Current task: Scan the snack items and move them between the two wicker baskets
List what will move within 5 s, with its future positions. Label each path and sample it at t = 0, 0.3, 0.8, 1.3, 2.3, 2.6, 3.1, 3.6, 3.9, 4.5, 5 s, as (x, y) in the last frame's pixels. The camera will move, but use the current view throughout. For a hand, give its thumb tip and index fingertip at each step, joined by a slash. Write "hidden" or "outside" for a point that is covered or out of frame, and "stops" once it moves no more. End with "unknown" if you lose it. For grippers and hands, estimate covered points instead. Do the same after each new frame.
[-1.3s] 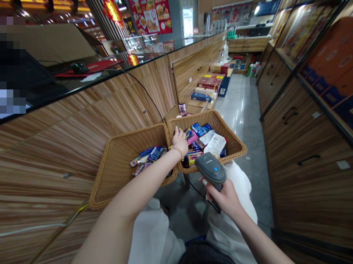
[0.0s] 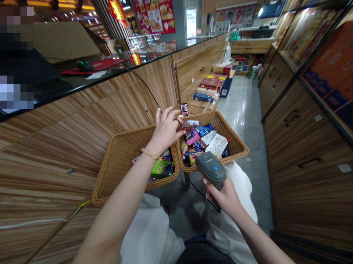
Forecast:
gray handheld barcode scanner: (211, 170) (207, 170) (199, 169) (198, 168) (199, 168) (200, 169) (211, 173) (233, 175) (233, 176) (232, 174) (230, 174)
red snack pack with white back: (189, 124) (171, 132) (173, 142) (173, 141) (174, 141) (168, 137) (161, 142) stops
long red snack pack with white back: (209, 137) (209, 137) (209, 137) (209, 137) (209, 137) (209, 137) (209, 137) (209, 137) (209, 137) (209, 137) (201, 137)
left hand: (183, 131)/(182, 127) (169, 136)/(167, 134) (172, 145)/(173, 140) (172, 145)/(173, 141) (172, 146)/(172, 141) (166, 141)/(163, 138) (166, 141)/(162, 136) (196, 145)/(195, 138) (204, 146)/(202, 139) (204, 148)/(199, 140) (199, 142)/(193, 136)
right hand: (203, 182)/(206, 186) (200, 183)/(202, 187) (194, 183)/(195, 185) (193, 181)/(198, 185) (194, 182)/(198, 185) (196, 183)/(198, 184) (203, 186)/(205, 192) (220, 182)/(216, 184) (221, 181)/(217, 184) (220, 182)/(216, 182) (217, 182)/(214, 182)

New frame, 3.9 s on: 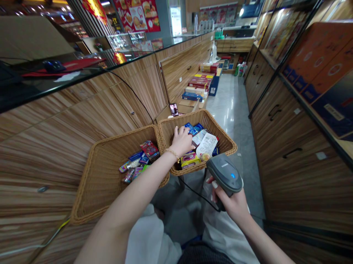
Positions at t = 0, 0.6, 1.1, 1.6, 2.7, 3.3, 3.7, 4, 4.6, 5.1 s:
gray handheld barcode scanner: (224, 176) (222, 175) (220, 175) (206, 176) (199, 177) (197, 176) (192, 169) (182, 169) (178, 172) (183, 176)
long red snack pack with white back: (199, 136) (199, 136) (191, 138) (169, 143) (165, 143) (164, 140) (161, 143) (160, 145) (161, 147) (141, 142)
left hand: (194, 147)/(192, 140) (195, 149)/(190, 141) (189, 144)/(183, 138) (158, 149)/(158, 149) (158, 155)/(153, 146) (158, 153)/(160, 150) (152, 152)/(150, 146) (152, 153)/(152, 146) (153, 153)/(153, 147) (139, 149)/(134, 144)
right hand: (212, 183)/(208, 186) (211, 184)/(207, 184) (209, 185)/(205, 185) (196, 190)/(198, 197) (190, 192)/(194, 202) (190, 191)/(193, 200) (186, 182)/(189, 186) (179, 184)/(183, 185) (175, 187)/(180, 188) (181, 192)/(183, 192)

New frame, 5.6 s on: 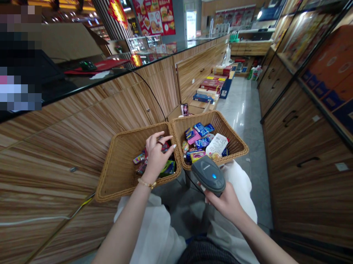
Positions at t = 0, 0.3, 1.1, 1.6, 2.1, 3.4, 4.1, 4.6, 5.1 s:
gray handheld barcode scanner: (208, 176) (232, 169) (231, 165) (230, 166) (228, 167) (219, 169) (214, 170) (201, 171) (198, 168)
yellow candy box: (197, 155) (197, 155) (195, 151) (195, 153) (199, 146) (175, 146) (175, 145) (172, 144) (171, 143)
left hand: (173, 145)/(173, 139) (197, 155)/(198, 148) (195, 142)/(192, 143) (197, 153)/(195, 143) (193, 149)/(194, 140) (170, 152)/(172, 144) (169, 156)/(173, 147) (165, 151)/(164, 142) (163, 151)/(162, 141)
right hand: (204, 190)/(207, 194) (220, 177)/(216, 178) (220, 171)/(218, 176) (219, 174)/(217, 177) (218, 176)/(216, 178) (208, 180)/(207, 183) (206, 182)/(209, 190) (197, 184)/(197, 184) (196, 182)/(194, 181)

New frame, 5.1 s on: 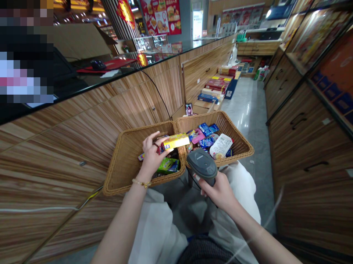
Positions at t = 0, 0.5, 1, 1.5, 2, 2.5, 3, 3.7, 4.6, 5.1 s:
gray handheld barcode scanner: (202, 166) (204, 169) (226, 173) (255, 166) (251, 163) (231, 165) (211, 165) (210, 166) (200, 170) (202, 169)
yellow candy box: (176, 142) (166, 137) (168, 146) stops
small pink and gold wrapped snack: hidden hidden hidden hidden (209, 140) (182, 143) (179, 145) (178, 146) (175, 146) (166, 140)
left hand: (168, 148)/(167, 139) (161, 143)/(157, 137) (178, 145)/(178, 137) (214, 156)/(226, 153) (206, 146)/(211, 136) (178, 148)/(179, 137) (174, 150)/(176, 140) (177, 151)/(174, 143) (173, 149)/(172, 141) (168, 144)/(163, 138)
right hand: (200, 181)/(198, 180) (201, 183)/(200, 183) (216, 183)/(215, 187) (241, 169)/(236, 171) (238, 167)/(233, 171) (219, 171)/(216, 174) (203, 177)/(207, 184) (202, 178)/(206, 185) (199, 184)/(197, 182) (200, 183)/(199, 183)

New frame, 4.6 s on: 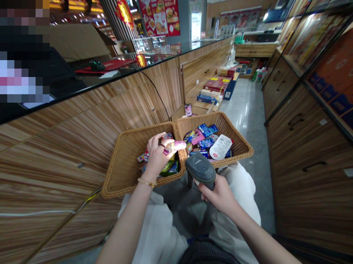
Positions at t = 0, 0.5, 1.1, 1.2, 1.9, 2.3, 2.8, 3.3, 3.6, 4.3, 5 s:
gray handheld barcode scanner: (201, 171) (203, 170) (215, 171) (220, 170) (225, 169) (226, 168) (225, 169) (218, 168) (211, 164) (207, 159) (210, 163)
small pink and gold wrapped snack: (175, 147) (166, 141) hidden hidden hidden hidden hidden hidden hidden hidden hidden
rounded pink candy pack with white back: (221, 147) (221, 147) (221, 147) (221, 147) (221, 147) (221, 147) (222, 142) (190, 136) (189, 137) (190, 138) (182, 134)
left hand: (173, 150)/(172, 142) (168, 145)/(163, 139) (177, 143)/(175, 137) (187, 144)/(187, 137) (201, 136)/(201, 132) (215, 134)/(213, 134) (215, 139)/(214, 140) (183, 140)/(182, 143) (182, 143)/(181, 145) (184, 144)/(183, 146) (174, 139)/(174, 142)
right hand: (200, 185)/(197, 184) (200, 184)/(200, 184) (210, 183)/(212, 187) (213, 182)/(214, 185) (216, 177)/(216, 181) (218, 178)/(219, 183) (217, 179)/(218, 183) (210, 178)/(213, 184) (203, 176)/(207, 182) (202, 172)/(205, 179) (204, 176)/(208, 182)

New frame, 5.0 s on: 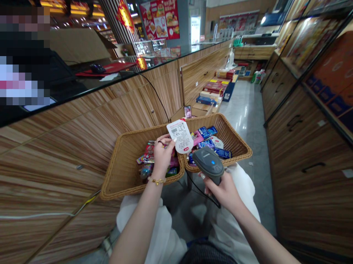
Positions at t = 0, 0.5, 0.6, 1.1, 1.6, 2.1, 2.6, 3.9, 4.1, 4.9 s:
gray handheld barcode scanner: (208, 164) (216, 169) (218, 170) (220, 169) (220, 169) (218, 168) (212, 167) (208, 168) (212, 168) (235, 164)
rounded pink candy pack with white back: (180, 136) (152, 144) (150, 166) stops
blue snack pack with yellow end: (189, 137) (189, 137) (189, 137) (190, 135) (192, 134) (191, 131) (180, 141) (168, 139) (167, 148) (168, 146)
left hand: (173, 141)/(173, 144) (160, 141)/(157, 138) (169, 141)/(167, 136) (193, 143)/(192, 141) (193, 139)/(192, 139) (189, 130)/(186, 129) (172, 145)/(173, 140) (162, 144)/(161, 140) (161, 143)/(158, 139) (195, 151)/(195, 148)
right hand: (202, 178)/(207, 183) (208, 179)/(211, 183) (210, 179)/(213, 184) (212, 179)/(215, 184) (212, 179)/(216, 185) (212, 179)/(215, 184) (206, 180)/(210, 184) (202, 181)/(204, 184) (205, 180)/(209, 183) (224, 170)/(221, 176)

